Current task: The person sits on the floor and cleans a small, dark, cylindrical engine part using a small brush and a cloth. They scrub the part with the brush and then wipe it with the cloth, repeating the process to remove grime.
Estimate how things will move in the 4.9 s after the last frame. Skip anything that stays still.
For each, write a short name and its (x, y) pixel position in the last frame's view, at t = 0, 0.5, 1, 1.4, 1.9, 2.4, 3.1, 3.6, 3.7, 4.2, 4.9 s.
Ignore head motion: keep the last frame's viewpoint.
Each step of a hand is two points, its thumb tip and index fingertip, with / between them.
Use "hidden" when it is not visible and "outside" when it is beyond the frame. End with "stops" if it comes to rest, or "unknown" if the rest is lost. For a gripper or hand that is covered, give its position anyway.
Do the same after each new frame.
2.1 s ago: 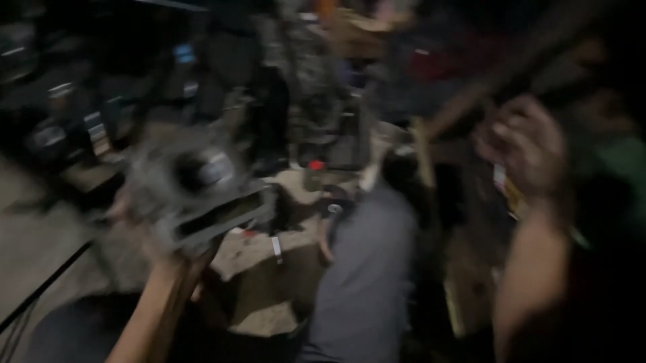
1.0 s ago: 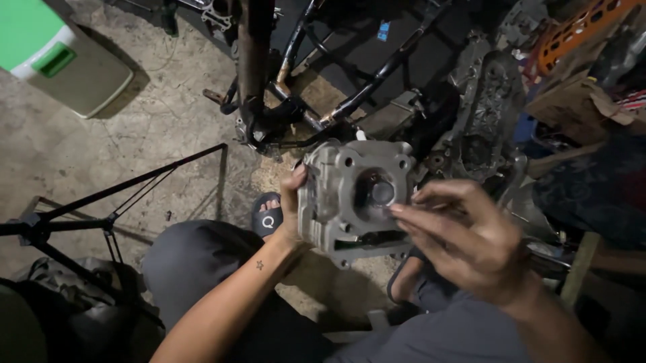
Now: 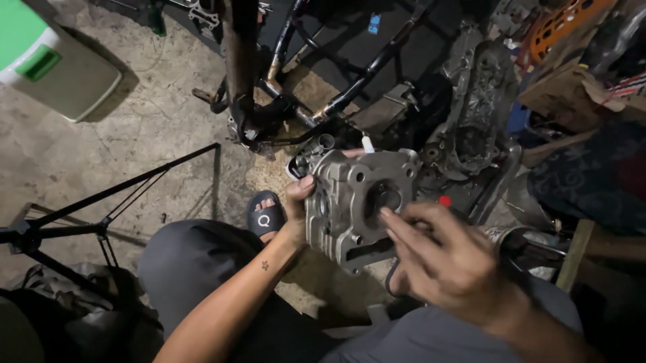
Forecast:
grey metal cylinder head: (360, 207) (339, 193) (335, 191) (339, 197) (340, 195) (339, 190) (339, 189) (342, 195) (340, 195) (339, 191) (336, 189)
small dark engine valve: (390, 199) (365, 182) (363, 177) (369, 183) (370, 181) (366, 175) (359, 178) (369, 183) (368, 182) (367, 179) (364, 176)
small dark scrap of abrasive cloth: hidden hidden hidden hidden hidden hidden (401, 172) (392, 189) (391, 189) (385, 186) (387, 179)
left hand: (312, 181)/(365, 153) (279, 175)/(292, 167) (279, 169)/(309, 151) (286, 182)/(333, 139) (289, 183)/(333, 138) (287, 178)/(332, 136) (273, 170)/(279, 175) (284, 175)/(324, 151) (284, 175)/(324, 148) (290, 177)/(333, 140) (286, 177)/(327, 137)
right hand: (397, 237)/(387, 214) (402, 210)/(401, 195) (390, 221)/(378, 196) (382, 223)/(371, 197) (379, 224)/(366, 198) (387, 215)/(373, 197) (408, 185)/(408, 181) (397, 198)/(394, 196) (399, 198)/(398, 203) (391, 200)/(393, 197) (395, 193)/(391, 195)

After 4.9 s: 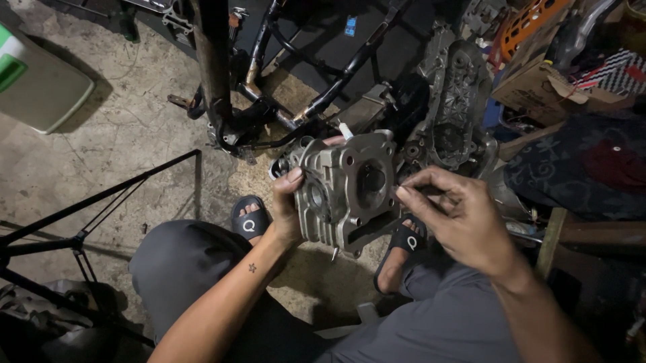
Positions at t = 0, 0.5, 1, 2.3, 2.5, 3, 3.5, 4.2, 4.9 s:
small dark scrap of abrasive cloth: (396, 185) hidden hidden hidden hidden (423, 171) hidden hidden hidden
left hand: (301, 173)/(341, 139) (305, 175)/(346, 140) (308, 180)/(347, 141) (308, 175)/(345, 141) (302, 172)/(332, 155) (310, 196)/(291, 169) (293, 166)/(301, 160) (301, 168)/(329, 156) (306, 162)/(333, 156)
right hand: (402, 199)/(398, 201) (394, 203)/(396, 192) (394, 205)/(398, 201) (395, 198)/(401, 202) (404, 196)/(407, 195) (427, 177)/(429, 176) (413, 184)/(416, 169) (392, 207)/(406, 160) (396, 201)/(399, 167)

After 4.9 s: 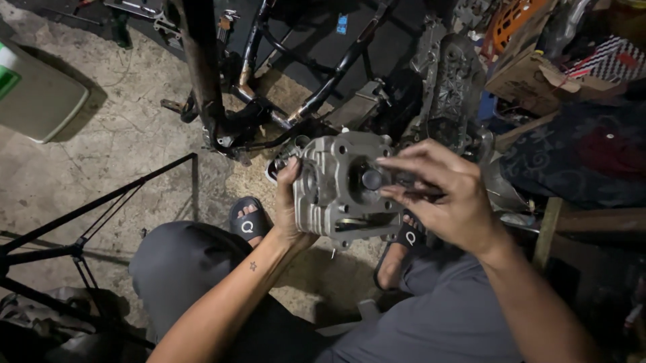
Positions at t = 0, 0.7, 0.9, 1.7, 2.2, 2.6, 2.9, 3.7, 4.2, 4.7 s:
grey metal cylinder head: (346, 189) (336, 182) (328, 182) (304, 205) (293, 225) (303, 222) (306, 224) (296, 230) (296, 229) (276, 237)
small dark engine valve: (372, 179) (367, 176) (361, 172) (324, 207) (357, 182) (390, 177) (403, 167) (401, 151) (418, 158) (405, 186)
small dark scrap of abrasive cloth: hidden hidden hidden hidden (423, 190) (448, 182) (466, 177) (461, 172) (466, 180) (456, 190)
left hand: (296, 161)/(322, 154) (293, 165)/(309, 152) (286, 159)/(298, 143) (269, 192)/(285, 180) (270, 205)/(279, 210) (284, 209)/(285, 221) (290, 211)/(286, 221) (275, 215)/(278, 236) (268, 213)/(266, 229) (366, 218)/(351, 164)
right hand: (385, 196)/(386, 162) (381, 189)/(368, 167) (384, 183)/(362, 162) (311, 220)/(311, 203) (375, 190)/(375, 169) (405, 178)/(400, 157) (421, 167)/(417, 151) (419, 158)/(419, 139) (422, 164)/(421, 143) (422, 173)/(405, 160)

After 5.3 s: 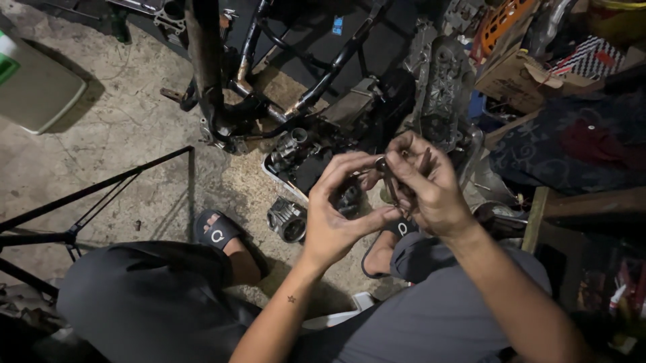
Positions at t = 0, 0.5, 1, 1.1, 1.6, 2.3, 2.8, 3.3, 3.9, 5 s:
small dark engine valve: (387, 173) (387, 173) (334, 164) (325, 160) (320, 159) (330, 157) (334, 163) stops
small dark scrap of abrasive cloth: (426, 161) (427, 164) (405, 139) (382, 136) (340, 144) (343, 140) (332, 152) (331, 153) hidden (339, 143)
left hand: (400, 213)/(376, 155) (403, 211)/(380, 159) (342, 196)/(329, 152) (334, 193)/(322, 150) (327, 190)/(314, 152) (343, 189)/(326, 148) (345, 191)/(330, 155) (344, 192)/(331, 157) (347, 197)/(334, 163) (341, 189)/(333, 154)
right hand: (392, 153)/(389, 149) (391, 155)/(390, 152) (415, 130)/(381, 137) (390, 139)/(374, 137) (351, 137)/(343, 130) (345, 142)/(351, 126) (342, 145)/(345, 144) (343, 146)/(344, 147) (348, 144)/(348, 143) (352, 141)/(352, 141)

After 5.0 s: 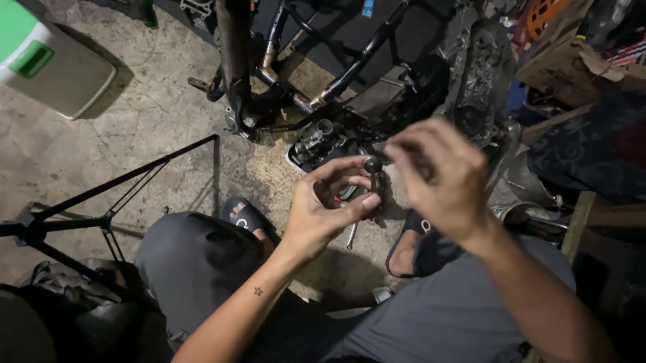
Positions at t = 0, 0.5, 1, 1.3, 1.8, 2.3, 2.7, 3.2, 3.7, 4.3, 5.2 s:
small dark engine valve: (373, 170) (373, 173) (373, 179) (373, 179) (376, 180) (376, 179) (375, 180) (371, 182) (372, 184) (372, 179) (376, 177)
small dark scrap of abrasive cloth: (378, 150) (376, 150) (369, 168) (370, 165) (373, 169) (378, 166) (373, 169) (367, 172) (373, 165) (380, 156) (378, 155)
left hand: (378, 200)/(369, 160) (376, 203)/(368, 164) (380, 208)/(371, 169) (377, 209)/(371, 168) (380, 211)/(373, 170) (380, 211)/(373, 169) (380, 211)/(373, 169) (385, 214)/(375, 171) (386, 216)/(376, 175) (381, 213)/(372, 168) (383, 209)/(372, 164)
right hand: (392, 148)/(391, 149) (386, 151)/(386, 151) (380, 159)/(382, 160) (383, 159)/(384, 160) (384, 158)/(383, 160) (387, 158)/(387, 159) (389, 158)/(389, 158) (382, 164)/(383, 163) (384, 163)/(384, 163) (392, 155)/(392, 152) (391, 154)/(389, 156)

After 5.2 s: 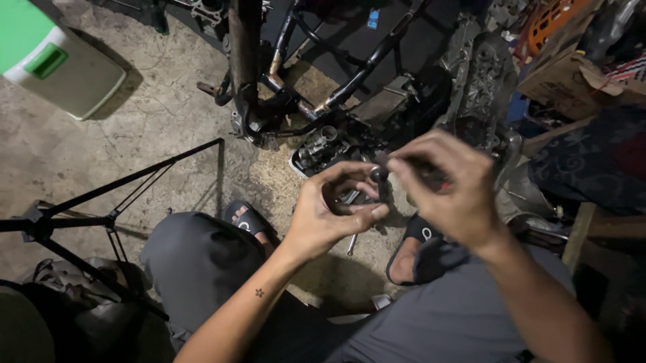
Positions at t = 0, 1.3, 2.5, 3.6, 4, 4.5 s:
small dark scrap of abrasive cloth: (382, 159) (372, 165) hidden hidden (395, 153) hidden
left hand: (386, 212)/(376, 168) (385, 211)/(373, 165) (385, 217)/(378, 172) (391, 220)/(383, 177) (387, 217)/(379, 175) (392, 220)/(384, 178)
right hand: (394, 158)/(393, 160) (388, 160)/(388, 160) (384, 165)/(385, 162) (388, 169)/(389, 167) (406, 152)/(407, 151) (386, 170)/(385, 170)

